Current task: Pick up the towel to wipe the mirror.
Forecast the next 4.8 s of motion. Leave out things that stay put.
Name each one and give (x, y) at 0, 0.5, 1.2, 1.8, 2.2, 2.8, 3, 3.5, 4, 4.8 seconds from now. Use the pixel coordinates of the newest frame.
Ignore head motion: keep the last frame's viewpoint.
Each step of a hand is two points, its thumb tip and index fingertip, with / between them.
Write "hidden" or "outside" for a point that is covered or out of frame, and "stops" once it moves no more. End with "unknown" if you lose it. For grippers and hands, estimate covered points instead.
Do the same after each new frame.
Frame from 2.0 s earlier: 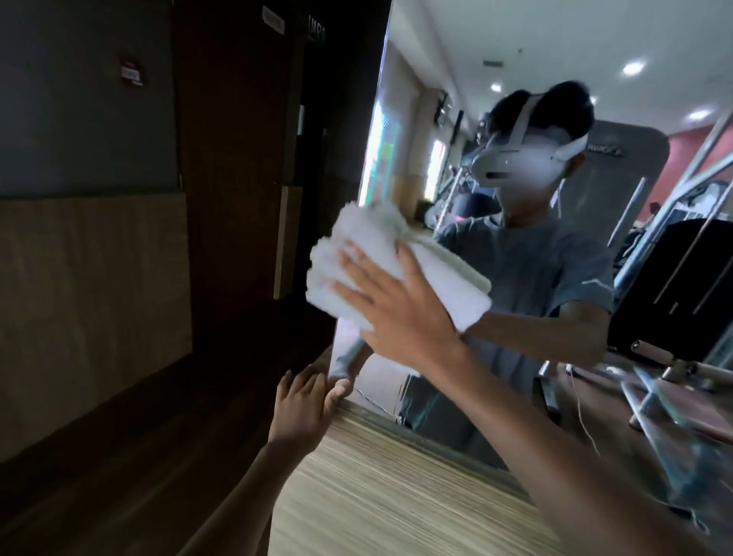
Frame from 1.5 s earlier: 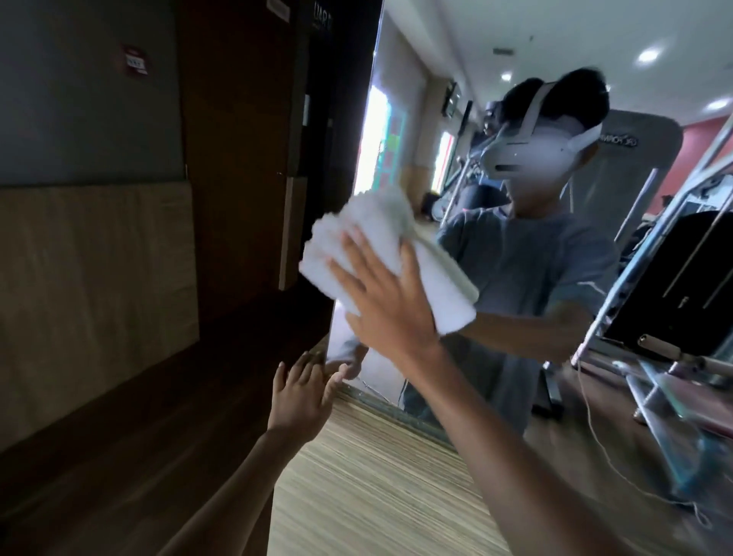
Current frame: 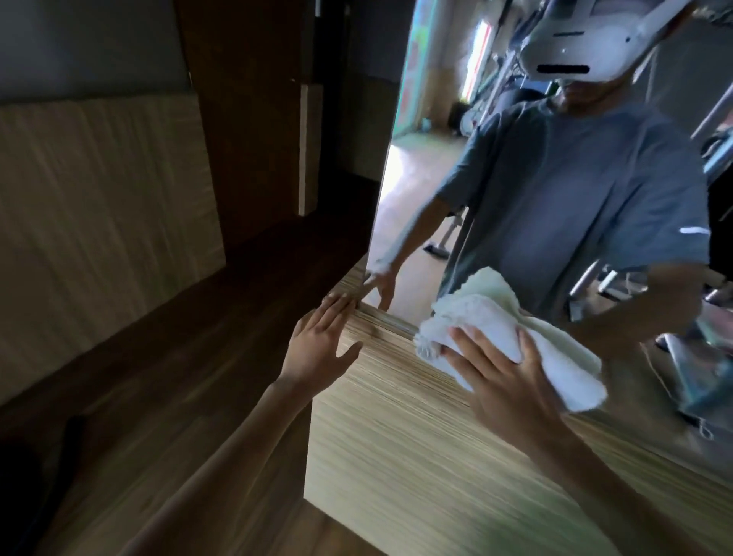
white towel: (507, 347) (462, 330) (485, 347) outside outside outside outside outside outside outside
left hand: (362, 339)/(349, 298) (341, 341)/(345, 309) (366, 345)/(356, 314) (596, 436)/(532, 390) (560, 456)/(538, 398) (557, 449)/(531, 407) (576, 435)/(536, 403) outside outside outside
right hand: (485, 373)/(457, 339) (434, 352)/(413, 324) (464, 361)/(441, 331) outside outside/(682, 441) outside/(707, 458) outside/(723, 464) outside outside outside

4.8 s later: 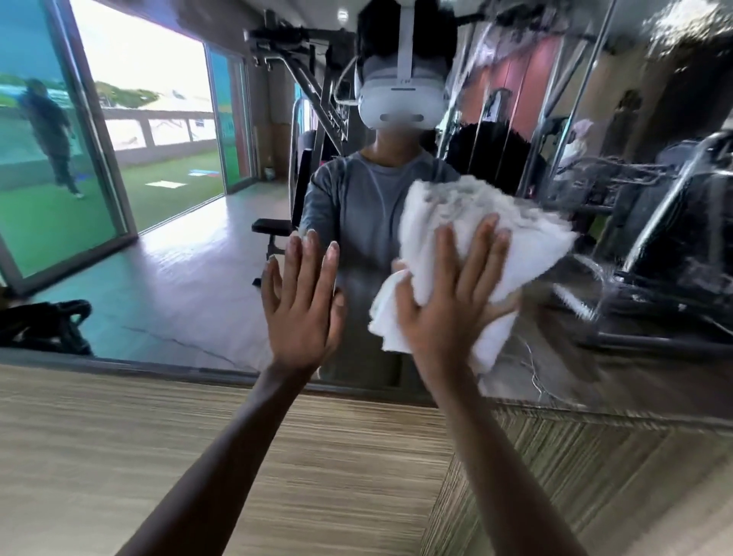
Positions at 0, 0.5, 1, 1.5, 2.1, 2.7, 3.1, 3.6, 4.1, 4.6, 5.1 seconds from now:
white towel: (467, 264) (465, 208) (514, 147) (525, 80) outside outside outside outside outside outside outside
left hand: (335, 286)/(325, 241) (334, 283)/(326, 240) (347, 158)/(327, 87) (351, 140)/(334, 72) (343, 144)/(325, 73) outside outside outside outside outside outside
right hand: (405, 267)/(445, 221) (396, 211)/(441, 149) (439, 149)/(494, 70) (446, 80)/outside outside outside outside outside outside outside outside

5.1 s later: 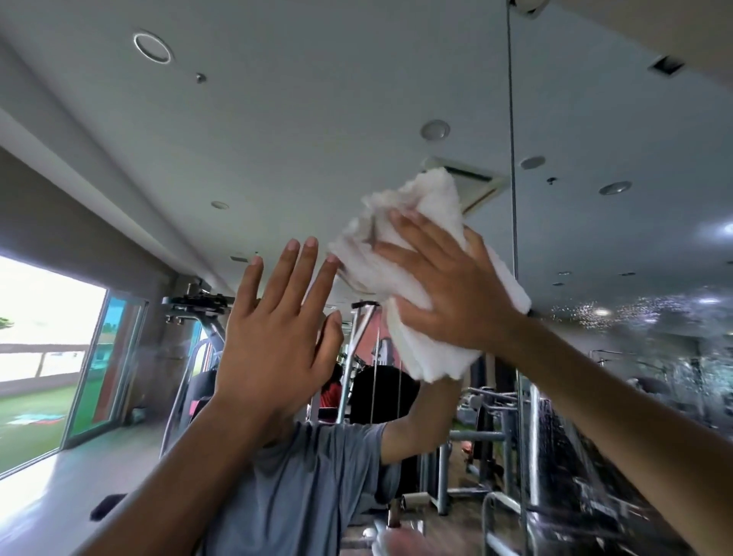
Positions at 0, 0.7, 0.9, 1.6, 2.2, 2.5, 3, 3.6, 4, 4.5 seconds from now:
white towel: (426, 273) (476, 201) (433, 183) (438, 185) (451, 158) (474, 89) (452, 81) (432, 65) (417, 84) (412, 84)
left hand: (330, 308)/(322, 256) (334, 313)/(319, 266) (348, 232)/(325, 212) (356, 203)/(351, 147) (341, 176)/(328, 171) (348, 161)/(341, 128) (350, 154)/(338, 98) (352, 150)/(322, 83) (299, 154)/(307, 113) (284, 143)/(285, 86)
right hand: (392, 298)/(376, 239) (452, 199)/(453, 151) (389, 176)/(396, 132) (417, 199)/(396, 150) (436, 166)/(416, 120) (439, 53)/(458, 39) (419, 39)/(441, 17) (394, 27)/(419, 5) (383, 69)/(392, 30) (382, 71)/(381, 29)

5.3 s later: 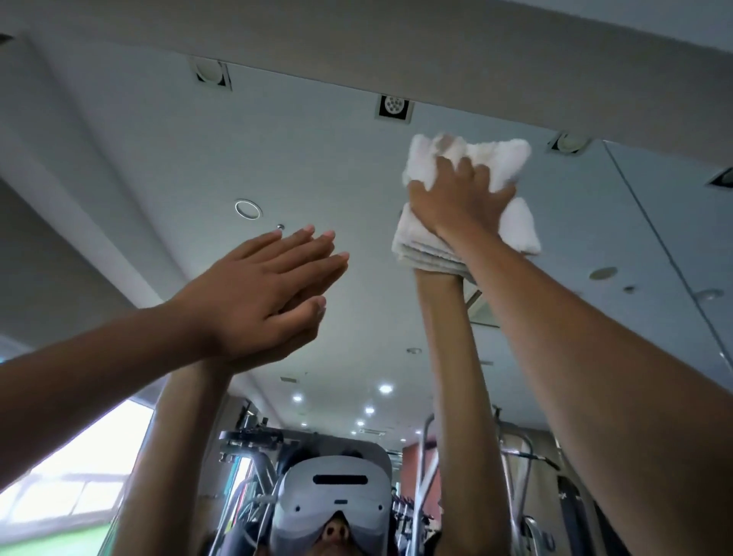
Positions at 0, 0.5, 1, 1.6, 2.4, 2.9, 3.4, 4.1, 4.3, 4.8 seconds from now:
white towel: (465, 204) (451, 193) (451, 196) (413, 185) (307, 207) (249, 182) (225, 180) (255, 178) (259, 160) (260, 146)
left hand: (318, 295)/(340, 247) (306, 277)/(329, 223) (304, 278)/(325, 226) (291, 260)/(288, 204) (185, 276)/(215, 244) (83, 237)/(126, 181) (95, 237)/(128, 185) (94, 231)/(90, 172) (86, 228)/(98, 175) (35, 228)/(60, 206)
right hand: (417, 181)/(438, 163) (405, 165)/(430, 153) (405, 168)/(430, 154) (369, 158)/(394, 148) (268, 217)/(259, 179) (197, 176)/(202, 139) (183, 176)/(193, 143) (213, 172)/(228, 141) (200, 137)/(232, 117) (204, 120)/(232, 100)

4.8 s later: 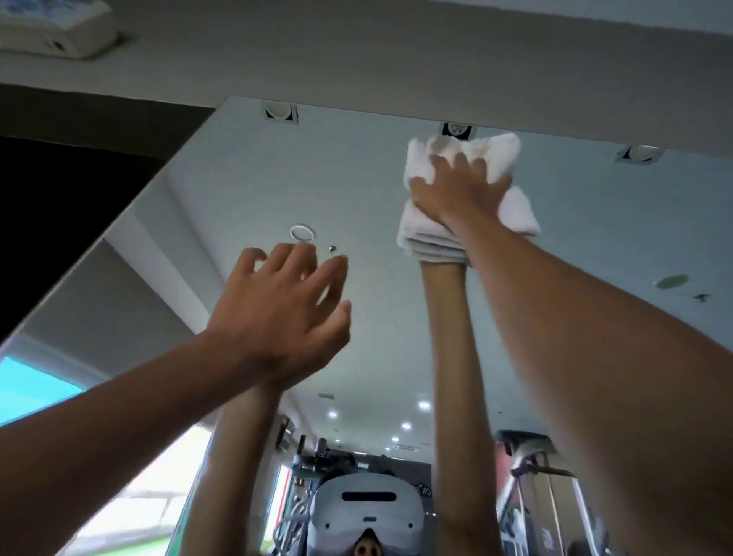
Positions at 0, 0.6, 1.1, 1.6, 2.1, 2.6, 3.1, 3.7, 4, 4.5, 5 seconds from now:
white towel: (465, 198) (386, 194) (345, 187) (325, 178) (287, 174) (228, 197) (165, 237) (266, 221) (249, 225) (374, 219) (455, 231)
left hand: (344, 304)/(328, 275) (230, 293)/(236, 232) (184, 313)/(220, 245) (136, 317)/(149, 239) (110, 301)/(100, 239) (88, 312)/(88, 250) (63, 341)/(67, 269) (72, 340)/(83, 274) (160, 337)/(142, 282) (328, 341)/(301, 284) (375, 364)/(341, 283)
right hand: (418, 179)/(430, 156) (329, 178)/(350, 154) (290, 171)/(314, 152) (273, 160)/(294, 142) (243, 157)/(251, 142) (192, 194)/(173, 177) (130, 252)/(102, 233) (232, 220)/(212, 204) (194, 228)/(187, 200) (327, 216)/(321, 188) (406, 222)/(408, 192)

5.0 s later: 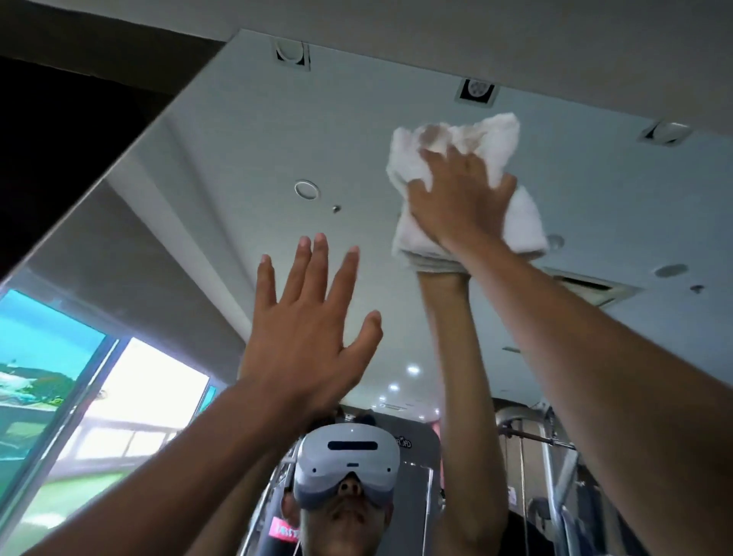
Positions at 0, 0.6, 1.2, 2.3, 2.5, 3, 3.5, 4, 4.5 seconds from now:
white towel: (463, 193) (474, 210) (516, 240) (686, 290) (698, 252) (671, 244) (706, 266) outside outside
left hand: (374, 309)/(347, 232) (377, 310)/(343, 239) (387, 325)/(371, 246) (654, 382)/(594, 293) (668, 389)/(607, 297) (663, 387)/(588, 297) (653, 383)/(605, 311) (635, 386)/(578, 328) outside/(691, 337)
right hand: (415, 179)/(420, 149) (429, 210)/(420, 175) (475, 248)/(458, 207) (676, 313)/(611, 263) (661, 241)/(642, 207) (647, 240)/(621, 204) (674, 254)/(658, 219) outside/(702, 271) outside/(711, 277)

